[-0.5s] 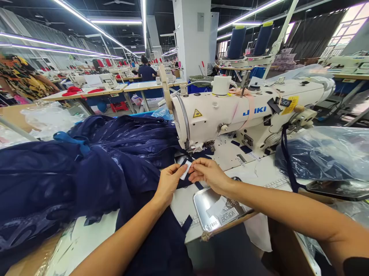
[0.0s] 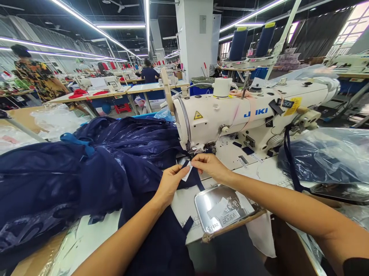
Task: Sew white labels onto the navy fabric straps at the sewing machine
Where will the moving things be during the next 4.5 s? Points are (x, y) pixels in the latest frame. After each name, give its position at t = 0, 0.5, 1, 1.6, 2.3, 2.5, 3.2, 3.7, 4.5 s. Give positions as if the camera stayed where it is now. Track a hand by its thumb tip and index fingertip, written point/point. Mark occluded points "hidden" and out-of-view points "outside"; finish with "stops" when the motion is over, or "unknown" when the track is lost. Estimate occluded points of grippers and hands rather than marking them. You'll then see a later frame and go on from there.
navy fabric garment strap: (187, 164) (186, 166) (186, 167) (200, 160) (195, 169) (192, 171) (193, 170) stops
left hand: (192, 168)/(189, 174) (193, 170)/(191, 172) (194, 171)/(192, 171) (197, 167)/(198, 171) (194, 174)/(192, 180) (190, 176)/(189, 181) (190, 173)/(190, 176) (192, 172)/(192, 177) (192, 177)/(191, 178)
right hand: (190, 163)/(193, 166) (189, 165)/(191, 166) (190, 166)/(192, 168) (223, 135)/(216, 134) (215, 154)/(209, 155) (202, 164)/(196, 166) (199, 166)/(200, 171) (198, 166)/(199, 171) (202, 175)/(198, 175)

